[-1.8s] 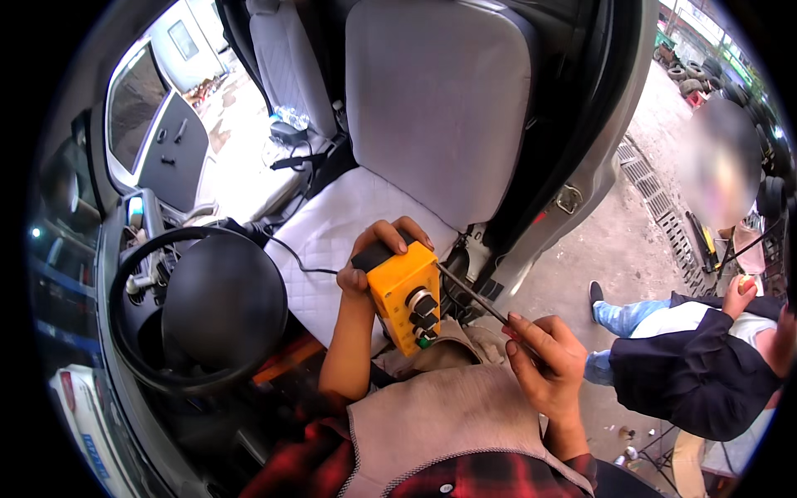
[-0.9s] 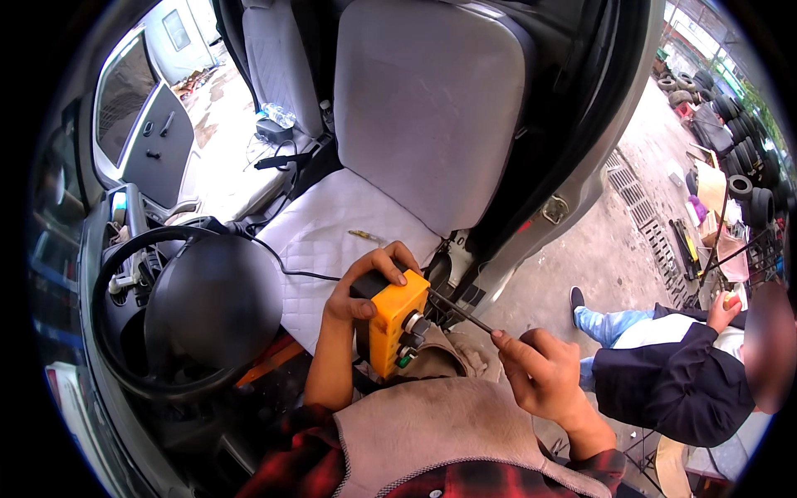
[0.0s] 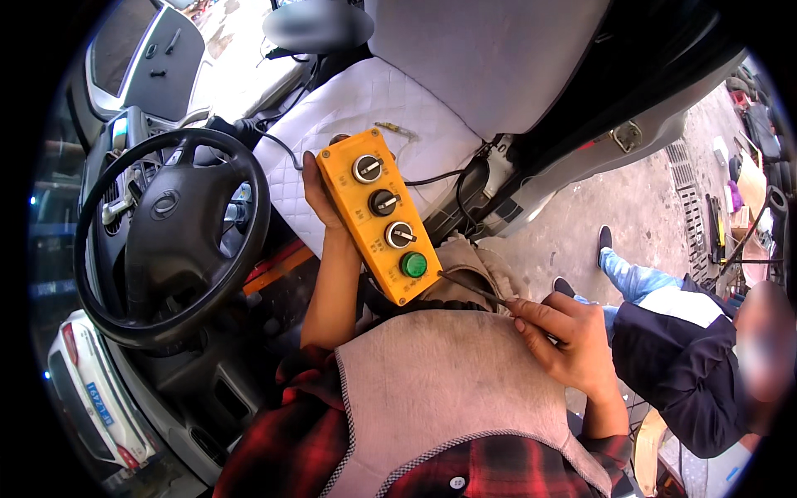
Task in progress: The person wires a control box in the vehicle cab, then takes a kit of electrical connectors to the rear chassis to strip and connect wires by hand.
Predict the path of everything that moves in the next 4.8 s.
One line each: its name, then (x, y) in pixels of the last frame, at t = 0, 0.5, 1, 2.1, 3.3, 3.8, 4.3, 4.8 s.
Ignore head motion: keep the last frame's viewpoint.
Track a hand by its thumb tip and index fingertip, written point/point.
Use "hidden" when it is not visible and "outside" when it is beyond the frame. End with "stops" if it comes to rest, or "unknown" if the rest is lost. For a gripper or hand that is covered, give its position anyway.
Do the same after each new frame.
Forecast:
yellow control box with black cable: (379, 217) (378, 214) (391, 201) (356, 201) (314, 201) (333, 177) (357, 153) (343, 147)
red-handled screwdriver: (508, 305) (507, 305) (503, 301) (413, 228) (425, 213) (578, 267) (619, 269) (602, 245)
yellow circuit tester pen with wire: (394, 128) (394, 128) (394, 128) (394, 128) (402, 140) (518, 233) (573, 216) (505, 195)
left hand: (301, 158)/(346, 136) (299, 155)/(345, 134) (316, 126)/(376, 115) (303, 198)/(321, 176) (347, 223)/(349, 216) (377, 177)/(376, 176) (407, 153)/(393, 161) (390, 128)/(398, 134)
right hand: (528, 326)/(519, 306) (527, 327)/(515, 306) (528, 324)/(508, 306) (397, 249)/(406, 238) (426, 223)/(430, 218) (540, 276)/(538, 270) (596, 265)/(588, 265) (581, 239)/(573, 240)

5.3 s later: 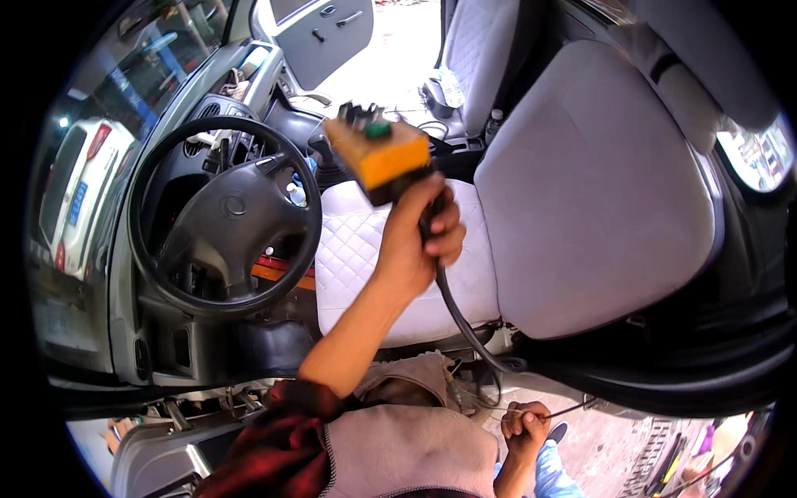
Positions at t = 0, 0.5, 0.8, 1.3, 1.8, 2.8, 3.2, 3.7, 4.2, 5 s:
yellow control box with black cable: (379, 154) (331, 22) outside (467, 56) (429, 128) (358, 121) (344, 68) (405, 48) (374, 89) (374, 100)
red-handled screwdriver: (545, 417) (517, 396) (525, 371) (533, 312) (527, 300) (513, 300) (513, 284) (512, 282) (510, 293) (517, 297)
yellow circuit tester pen with wire: (475, 367) (480, 352) (476, 316) (473, 301) (471, 289) (475, 293) hidden hidden hidden (474, 305)
left hand: (425, 178)/(438, 201) outside outside (406, 54)/(410, 47) (396, 119)/(392, 115) (340, 86)/(357, 75) (329, 44)/(335, 41) (374, 51)/(369, 53) (359, 91)/(357, 95) (358, 109)/(340, 105)
right hand: (529, 416)/(521, 415) (491, 398)/(490, 395) (499, 376)/(495, 375) (513, 328)/(506, 327) (510, 311)/(503, 313) (495, 308)/(489, 311) (496, 293)/(489, 296) (495, 290)/(490, 291) (492, 299)/(488, 302) (496, 301)/(496, 304)

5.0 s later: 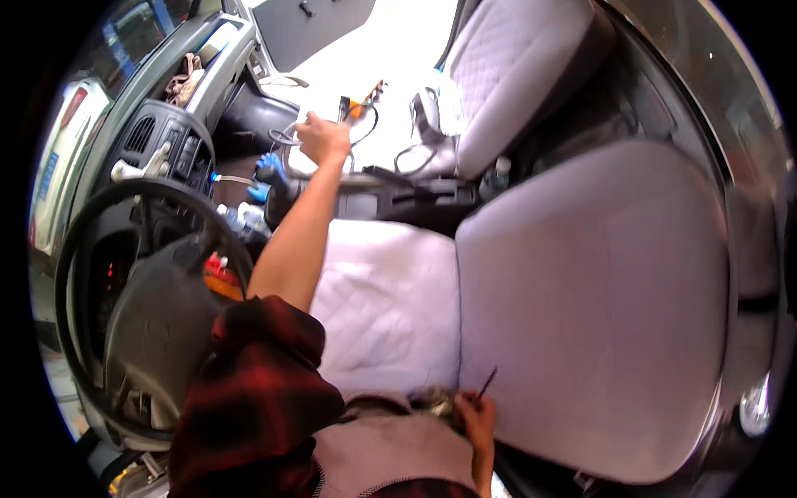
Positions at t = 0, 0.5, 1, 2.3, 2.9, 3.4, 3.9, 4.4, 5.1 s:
red-handled screwdriver: (479, 395) (449, 456) outside (419, 474) (393, 491) outside outside outside outside
yellow circuit tester pen with wire: (433, 401) (436, 446) hidden (356, 456) (400, 485) outside outside outside outside
left hand: (337, 128)/(314, 119) (420, 445)/(436, 431) (420, 491)/(416, 484) (359, 475)/(366, 465) (409, 492)/(412, 490) outside outside outside outside
right hand: (457, 396)/(457, 397) (432, 456)/(433, 453) outside (407, 471)/(417, 468) outside/(403, 497) outside/(415, 482) outside outside outside

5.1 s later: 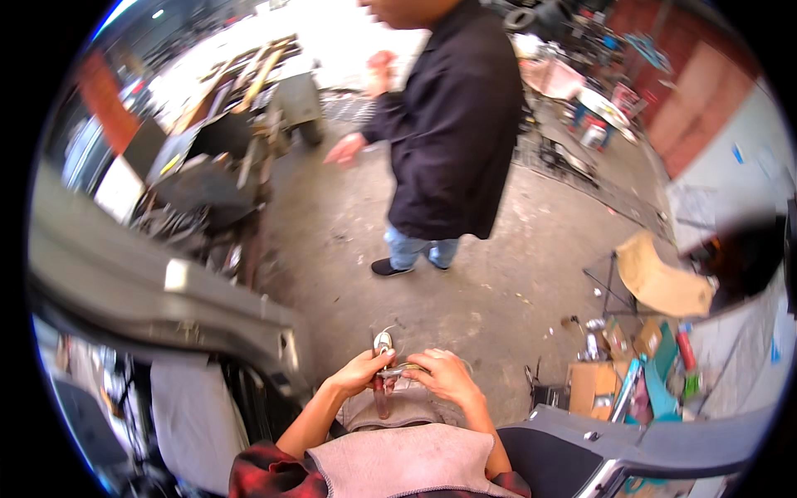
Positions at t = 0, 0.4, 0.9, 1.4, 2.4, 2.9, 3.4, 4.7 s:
red-handled screwdriver: (379, 386) (384, 312) (371, 296) (386, 292) (552, 269) (616, 295) (667, 322) outside
yellow circuit tester pen with wire: (394, 371) (395, 287) (373, 277) (406, 275) (570, 280) (624, 309) (669, 343) outside
left hand: (391, 350)/(398, 366) (404, 292)/(409, 300) (381, 273)/(386, 280) (397, 271)/(404, 276) (566, 266)/(565, 273) (626, 298)/(621, 294) (672, 329)/(670, 327) outside
right hand: (406, 374)/(410, 362) (410, 306)/(414, 299) (393, 282)/(396, 276) (488, 242)/(478, 245) (561, 391)/(562, 395) (543, 358)/(533, 362) (616, 328)/(613, 326) outside

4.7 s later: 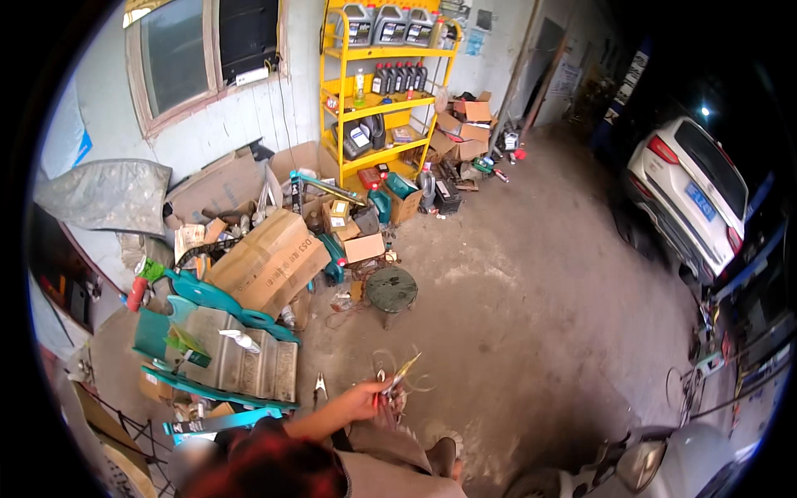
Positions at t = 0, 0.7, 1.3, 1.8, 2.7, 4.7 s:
red-handled screwdriver: (384, 403) (464, 212) (403, 126) (372, 104) hidden hidden
yellow circuit tester pen with wire: (405, 369) (472, 208) (401, 119) hidden hidden hidden
clear plastic connector kit box: (403, 134) (403, 134) (403, 134) (403, 134) hidden (548, 310)
left hand: (389, 384)/(400, 385) (474, 211)/(470, 211) (402, 120)/(402, 123) (369, 97)/(368, 99) (469, 220)/(471, 227) (574, 265)/(569, 278)
right hand: (445, 453)/(443, 454) (478, 207)/(466, 213) (475, 172)/(471, 181) (473, 172)/(472, 181) (401, 150)/(400, 153) (542, 258)/(544, 267)

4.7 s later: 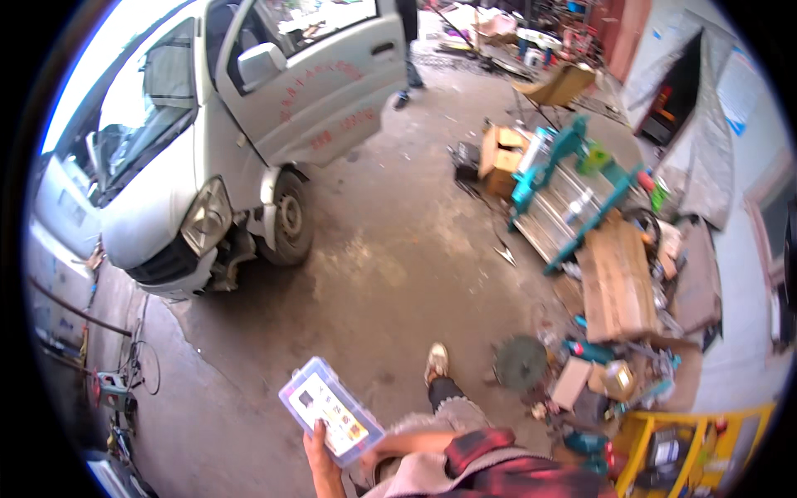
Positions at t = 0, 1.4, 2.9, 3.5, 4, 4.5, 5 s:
clear plastic connector kit box: (330, 411) (381, 136) (422, 76) (399, 57) (365, 59) (341, 76) (324, 95)
left hand: (318, 422)/(321, 409) (393, 84)/(392, 92) (411, 35)/(411, 43) (397, 32)/(396, 40) (362, 41)/(365, 45) (337, 48)/(337, 55) (315, 68)/(316, 77)
right hand: (366, 459)/(357, 451) (427, 157)/(427, 164) (436, 65)/(438, 69) (405, 27)/(403, 32) (368, 34)/(367, 38) (336, 47)/(336, 53) (281, 78)/(286, 81)

